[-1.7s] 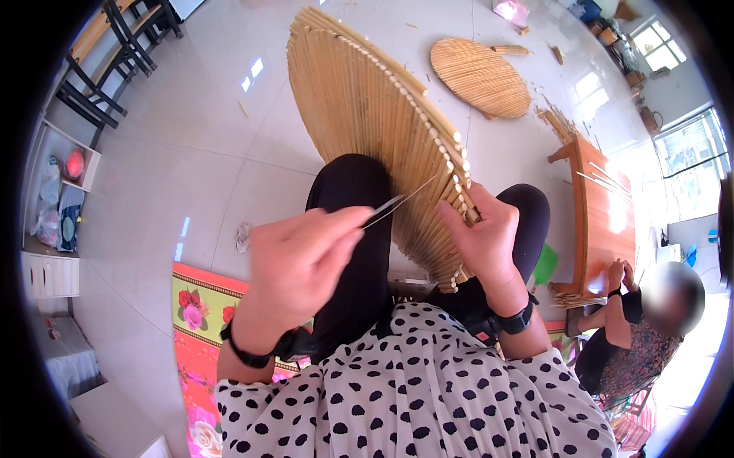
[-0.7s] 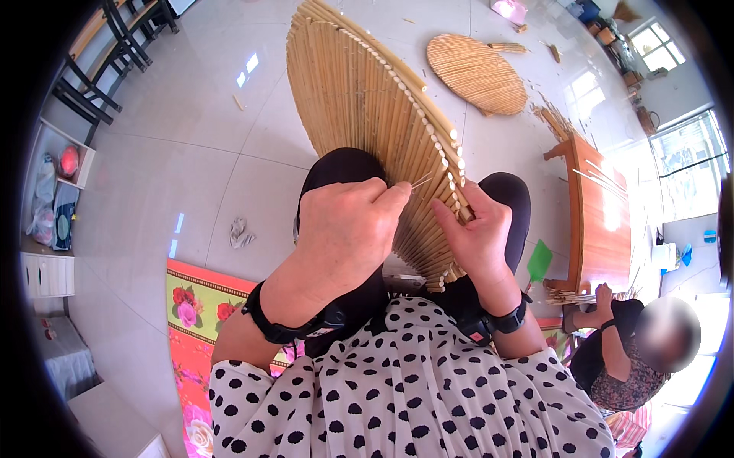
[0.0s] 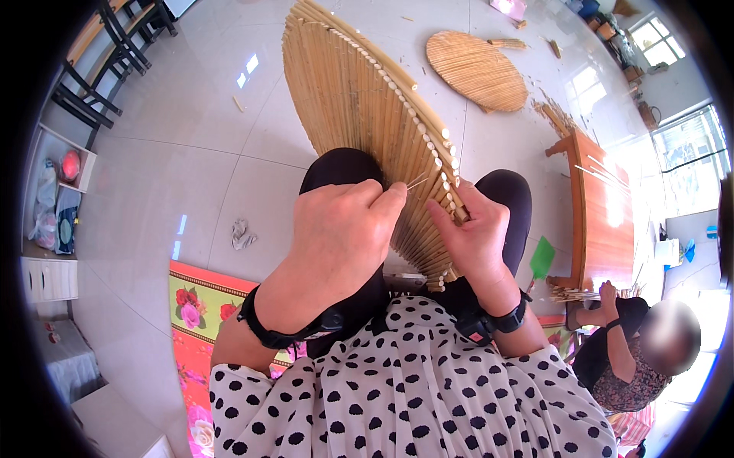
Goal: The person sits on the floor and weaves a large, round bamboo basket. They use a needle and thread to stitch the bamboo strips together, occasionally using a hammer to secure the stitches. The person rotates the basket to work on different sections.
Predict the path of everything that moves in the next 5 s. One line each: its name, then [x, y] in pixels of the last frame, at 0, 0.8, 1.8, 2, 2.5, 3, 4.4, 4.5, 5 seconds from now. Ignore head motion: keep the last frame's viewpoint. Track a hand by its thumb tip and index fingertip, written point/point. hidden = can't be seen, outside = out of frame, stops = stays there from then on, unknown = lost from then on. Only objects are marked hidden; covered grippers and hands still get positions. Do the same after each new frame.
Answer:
round woven bamboo panel: [369, 120] [315, 174] [328, 171] [327, 173] [328, 176] [332, 167] [413, 128] stops
needle with white thread: [416, 181] hidden hidden hidden hidden hidden [449, 180] [453, 188] hidden
left hand: [381, 207]/[399, 190] [306, 267]/[321, 251] [296, 272]/[303, 256] [296, 277]/[301, 261] [306, 278]/[307, 268] [318, 259]/[332, 242] [442, 193]/[439, 188] [448, 204]/[445, 199] [443, 199]/[440, 193]
right hand: [432, 202]/[442, 180] [375, 276]/[375, 228] [385, 277]/[373, 234] [384, 279]/[372, 238] [389, 286]/[377, 240] [386, 280]/[385, 226] [469, 193]/[489, 211] [470, 195]/[491, 214] [472, 203]/[484, 207]

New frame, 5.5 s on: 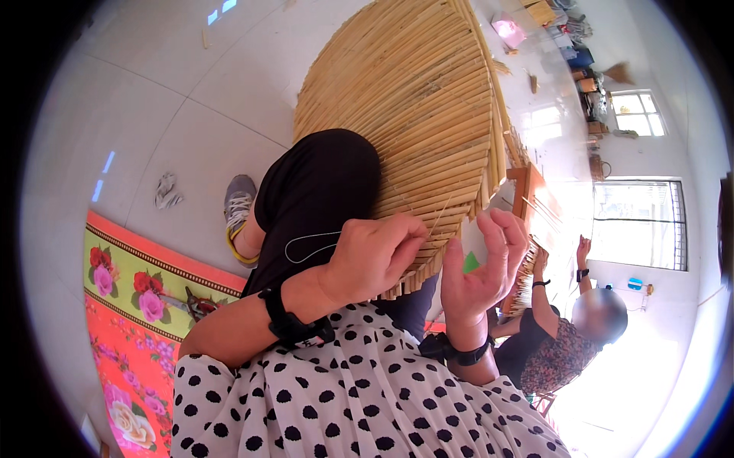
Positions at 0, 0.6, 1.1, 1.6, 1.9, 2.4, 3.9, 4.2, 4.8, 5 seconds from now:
round woven bamboo panel: [407, 126] [407, 126] [407, 126] [407, 126] [407, 126] [415, 129] [370, 115] stops
left hand: [416, 238]/[417, 232] [415, 247]/[421, 242] [409, 213]/[417, 203] [408, 209]/[415, 201] [406, 211]/[416, 201] [394, 190]/[409, 189] [293, 217]/[304, 207] [295, 215]/[311, 204] [299, 206]/[316, 199] [302, 212]/[318, 202]
right hand: [455, 240]/[476, 214] [443, 248]/[438, 239] [434, 256]/[433, 247] [432, 255]/[432, 245] [433, 257]/[435, 246] [445, 259]/[453, 249] [372, 246]/[375, 189] [375, 250]/[380, 190] [372, 250]/[375, 190] [374, 255]/[378, 196]

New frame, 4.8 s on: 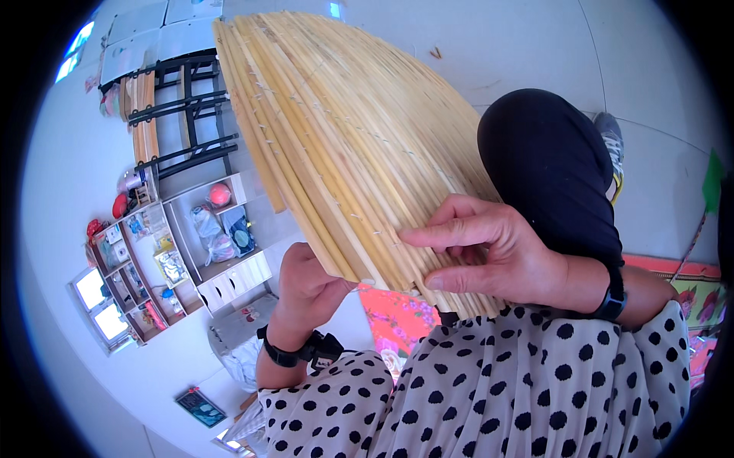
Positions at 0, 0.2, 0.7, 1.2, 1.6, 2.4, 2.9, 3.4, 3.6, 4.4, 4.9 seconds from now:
round woven bamboo panel: [365, 158] [361, 160] [362, 160] [367, 152] [380, 147] [386, 147] [409, 112] [403, 110] [438, 108] [457, 87] [455, 80]
needle with white thread: hidden hidden hidden hidden hidden hidden [420, 238] [392, 241] [381, 242] stops
dark metal pliers: hidden hidden hidden hidden hidden hidden hidden hidden hidden [461, 260] [399, 221]
left hand: [363, 266]/[373, 257] [364, 272]/[372, 261] [368, 273]/[373, 258] [369, 262]/[373, 248] [371, 255]/[369, 249] [397, 243]/[396, 230] [429, 217]/[436, 208] [438, 217]/[444, 211] [387, 189]/[386, 156] [464, 267]/[467, 265] [429, 258]/[435, 244]
right hand: [431, 290]/[402, 239] [434, 295]/[404, 246] [431, 291]/[400, 243] [445, 281]/[427, 234] [469, 280]/[462, 259] [466, 277]/[493, 240] [451, 220]/[496, 236] [471, 212]/[506, 245] [503, 192]/[543, 229] [539, 130]/[592, 172] [536, 132]/[578, 158]

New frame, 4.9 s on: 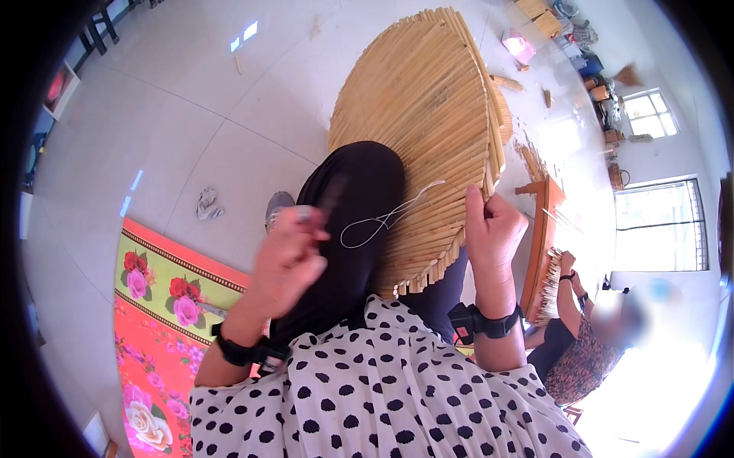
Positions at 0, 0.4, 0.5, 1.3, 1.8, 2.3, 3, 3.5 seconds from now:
needle with white thread: [439, 182] [439, 182] [439, 182] [435, 186] [415, 195] [448, 239] [411, 302] hidden
dark metal pliers: [326, 206] [419, 218] [422, 219] [431, 223] [374, 233] [263, 251] [235, 310] hidden
left hand: [320, 260]/[320, 251] [416, 259]/[403, 259] [419, 261]/[405, 261] [416, 263]/[406, 262] [365, 280]/[345, 284] [269, 266]/[262, 273] [368, 302]/[379, 280] [391, 223]/[390, 223]
right hand: [470, 188]/[477, 210] [465, 184]/[473, 206] [466, 183]/[474, 206] [457, 183]/[469, 213] [466, 206]/[487, 194] [454, 236]/[466, 238] [423, 292]/[432, 284] [509, 233]/[517, 218]

